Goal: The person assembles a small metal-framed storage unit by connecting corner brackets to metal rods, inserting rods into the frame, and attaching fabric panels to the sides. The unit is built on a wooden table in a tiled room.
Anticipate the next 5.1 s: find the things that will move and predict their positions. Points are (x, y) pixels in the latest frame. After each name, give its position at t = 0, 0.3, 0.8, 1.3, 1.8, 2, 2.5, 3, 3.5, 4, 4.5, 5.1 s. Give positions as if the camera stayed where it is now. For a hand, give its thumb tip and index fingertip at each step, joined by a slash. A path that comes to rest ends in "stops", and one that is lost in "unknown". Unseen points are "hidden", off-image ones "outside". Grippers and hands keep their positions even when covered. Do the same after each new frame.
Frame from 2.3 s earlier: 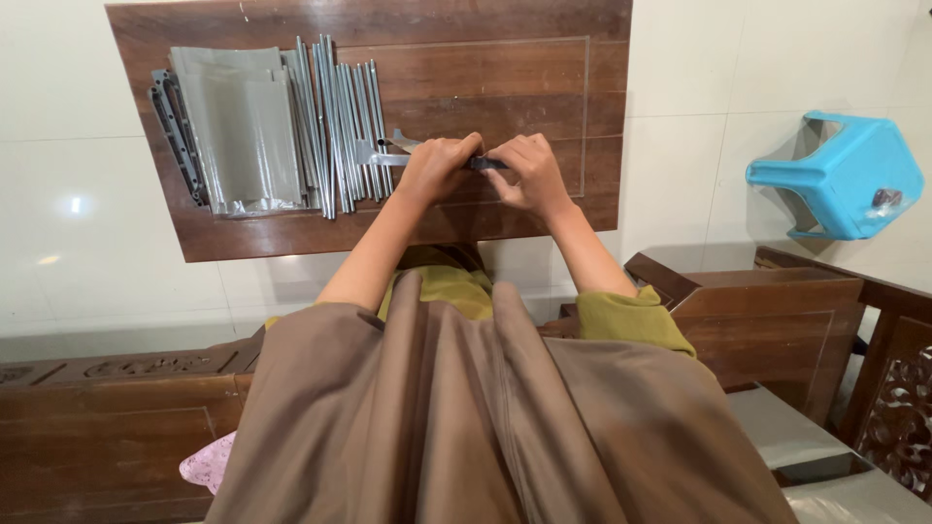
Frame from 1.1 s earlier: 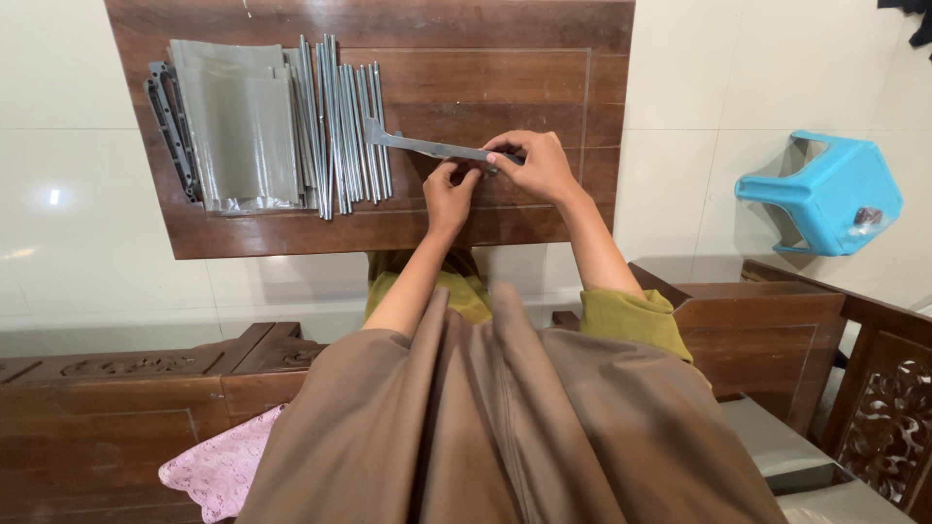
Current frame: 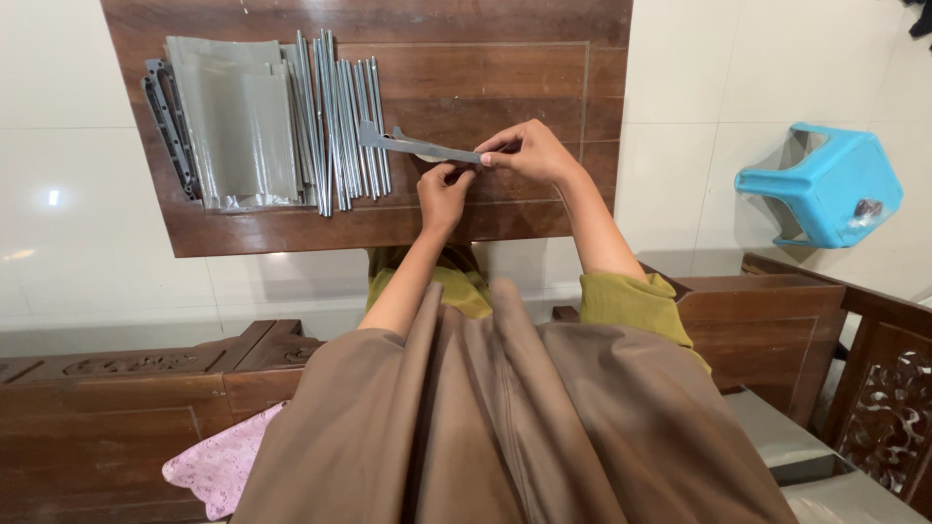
left hand: (471, 171)/(470, 164) (451, 163)/(449, 158) (434, 158)/(437, 139) (428, 158)/(435, 144) (418, 144)/(438, 142) (419, 144)/(435, 143) (416, 144)/(434, 151) (423, 144)/(437, 154) (423, 153)/(436, 159) stops
right hand: (486, 161)/(480, 151) (487, 160)/(484, 147) (456, 164)/(451, 146) (455, 159)/(450, 142) (449, 161)/(444, 144) (450, 159)/(445, 142) (451, 161)/(448, 145) (496, 74)/(491, 71) (442, 107)/(446, 111) (440, 156)/(441, 150) stops

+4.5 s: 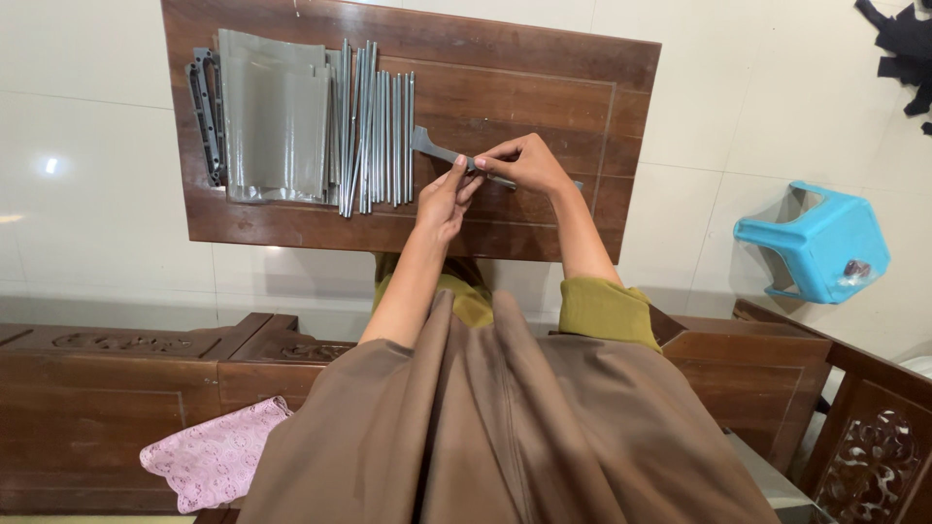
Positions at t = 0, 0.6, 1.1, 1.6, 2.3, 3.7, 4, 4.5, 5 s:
grey fabric shelf panel with metal rods and plastic end brackets: (481, 172) (483, 175) (482, 177) (482, 176) (482, 175) (482, 151) (473, 147) (469, 142) (468, 141)
left hand: (459, 160)/(474, 165) (459, 164)/(470, 167) (461, 166)/(469, 171) (462, 161)/(475, 168) (460, 168)/(467, 175) (476, 153)/(474, 142) (450, 148)/(431, 139) (437, 132)/(439, 114) (440, 127)/(436, 107)
right hand: (480, 164)/(480, 159) (480, 170)/(478, 162) (479, 170)/(474, 162) (481, 173)/(484, 169) (469, 115)/(476, 101) (482, 158)/(477, 135) (481, 155)/(478, 135) (450, 131)/(444, 113) (452, 127)/(449, 113)

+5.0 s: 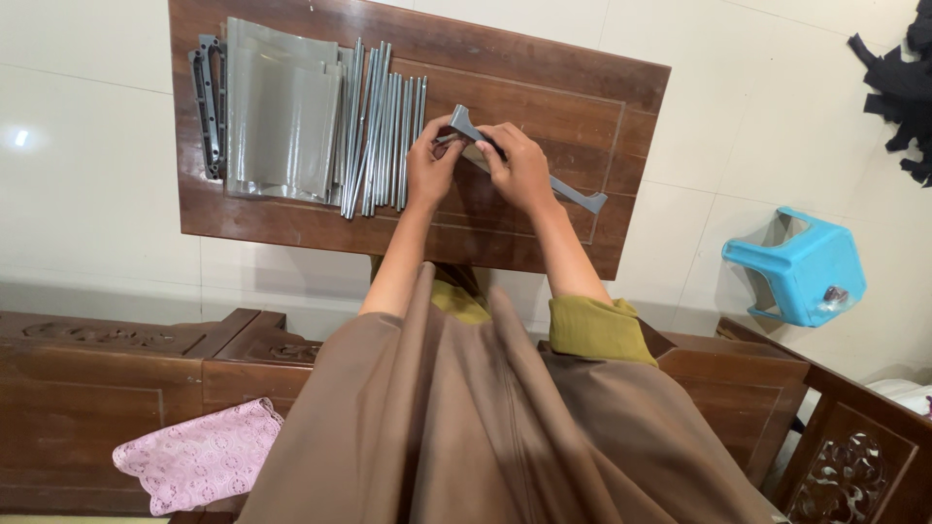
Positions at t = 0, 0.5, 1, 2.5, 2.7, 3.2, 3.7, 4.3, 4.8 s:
grey fabric shelf panel with metal rods and plastic end brackets: (491, 157) (502, 164) (503, 166) (505, 169) (504, 168) (505, 170) (511, 173) (504, 165) (505, 164)
left hand: (462, 140)/(459, 120) (460, 146)/(463, 126) (496, 171)/(487, 160) (490, 151)/(496, 161) (489, 153)/(498, 160) (486, 154)/(496, 162) (489, 156)/(501, 165) (491, 156)/(500, 164) (463, 144)/(462, 127)
right hand: (479, 143)/(477, 129) (517, 127)/(508, 117) (514, 164)/(510, 150) (510, 166)/(502, 153) (511, 167)/(503, 155) (508, 167)/(503, 155) (519, 127)/(520, 108) (494, 105)/(497, 104) (473, 147)/(477, 130)

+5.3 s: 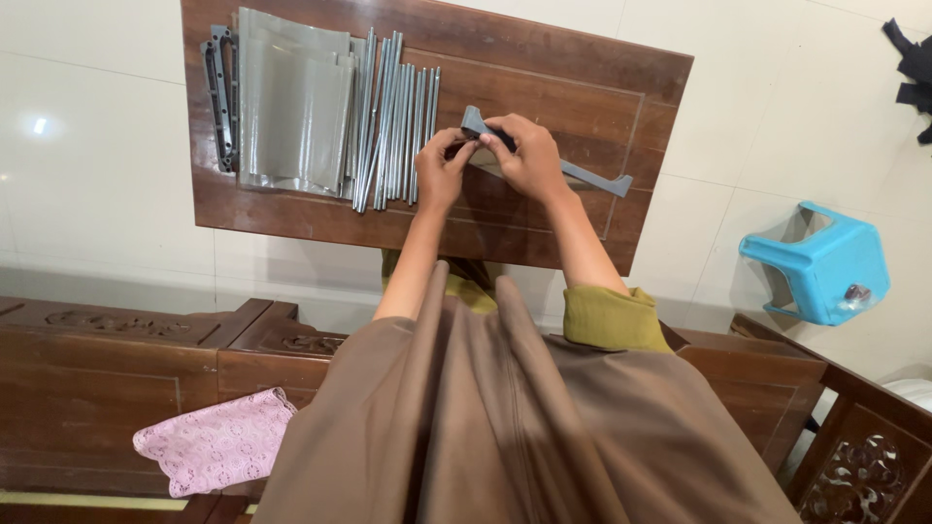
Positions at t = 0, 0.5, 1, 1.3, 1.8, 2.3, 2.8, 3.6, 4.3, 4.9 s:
grey fabric shelf panel with metal rods and plastic end brackets: (510, 160) (513, 159) (514, 190) (507, 191) (514, 182) (515, 181) (515, 184) (510, 180) (528, 184) (535, 188)
left hand: (473, 140)/(471, 133) (474, 143)/(469, 129) (461, 153)/(461, 169) (459, 157)/(461, 171) (466, 141)/(469, 158) (465, 140)/(468, 159) (466, 142)/(470, 159) (465, 144)/(469, 161) (462, 143)/(465, 160) (539, 144)/(524, 114)
right hand: (484, 137)/(484, 125) (481, 142)/(482, 126) (555, 111)/(542, 103) (498, 132)/(499, 119) (508, 188)/(511, 181) (513, 188)/(509, 175) (512, 174)/(525, 145) (544, 107)/(539, 94) (624, 125)/(620, 106) (580, 133)/(580, 124)

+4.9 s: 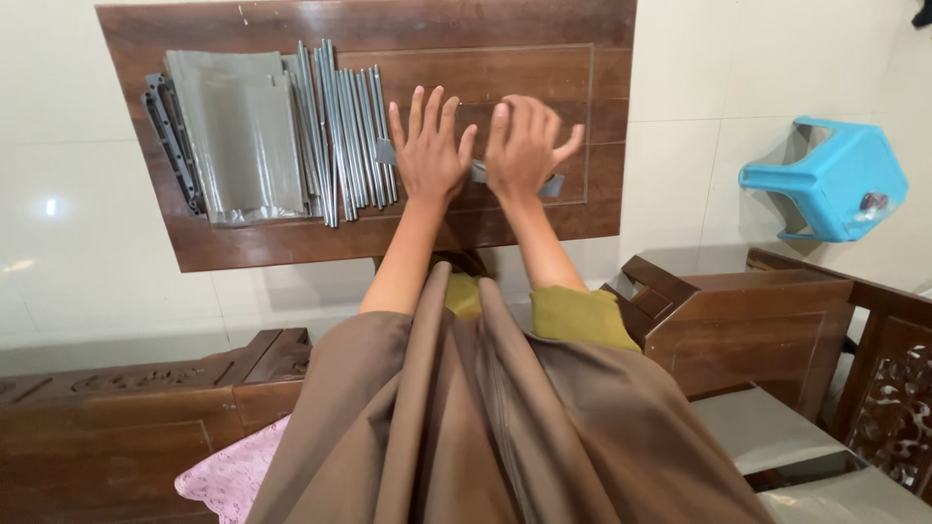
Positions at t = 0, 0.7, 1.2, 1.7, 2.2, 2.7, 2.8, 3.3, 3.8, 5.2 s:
grey fabric shelf panel with metal rods and plastic end brackets: (478, 170) (480, 175) (465, 163) (409, 181) (376, 239) (391, 234) (387, 222) (491, 183) (492, 179) (529, 179)
left hand: (472, 125)/(452, 97) (460, 127)/(454, 130) (400, 157)/(386, 139) (493, 169)/(487, 149) (509, 166)/(507, 166) (526, 168)/(523, 168) (533, 167)/(531, 163) (463, 139)/(448, 127) (467, 160)/(461, 159) (515, 152)/(502, 125)
right hand: (506, 106)/(508, 96) (493, 143)/(501, 132) (498, 155)/(501, 141) (530, 149)/(526, 144) (533, 161)/(519, 160) (545, 164)/(532, 167) (552, 161)/(538, 163) (503, 172)/(506, 157) (492, 152)/(492, 137) (582, 141)/(572, 152)

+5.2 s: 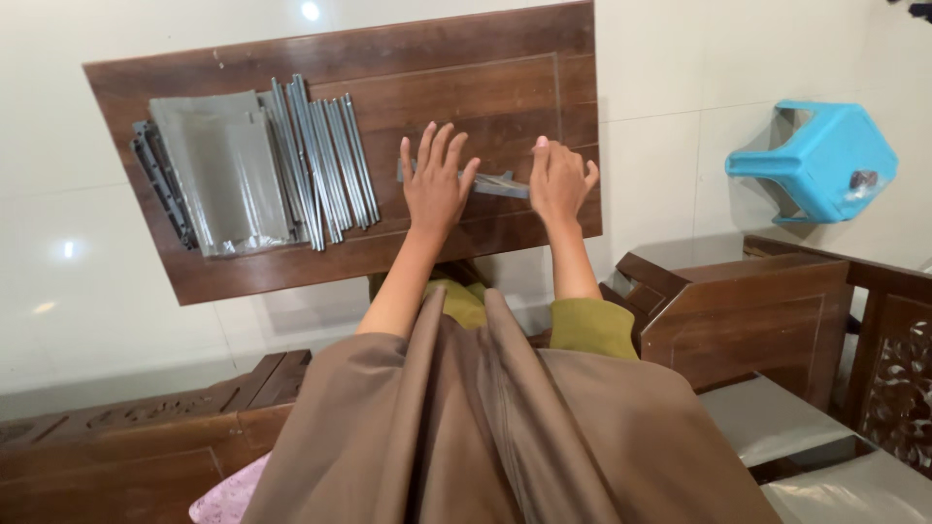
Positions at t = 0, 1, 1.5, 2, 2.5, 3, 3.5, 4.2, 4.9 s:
grey fabric shelf panel with metal rods and plastic end brackets: (495, 183) (444, 158) (428, 169) (443, 168) (462, 138) (500, 159) (494, 151) (495, 153) (460, 166)
left hand: (476, 158)/(460, 134) (342, 180)/(318, 187) (313, 192)/(313, 190) (338, 176)/(309, 165) (377, 164)/(300, 172) (387, 174)/(382, 157) (412, 190)/(404, 177) (421, 193)/(407, 180) (319, 219)/(317, 212)
right hand: (543, 142)/(537, 153) (550, 145)/(542, 141) (532, 172)/(545, 157) (565, 176)/(554, 177) (571, 207)/(555, 199) (603, 176)/(610, 178) (580, 148)/(586, 141) (577, 139)/(582, 134) (355, 171)/(358, 170)

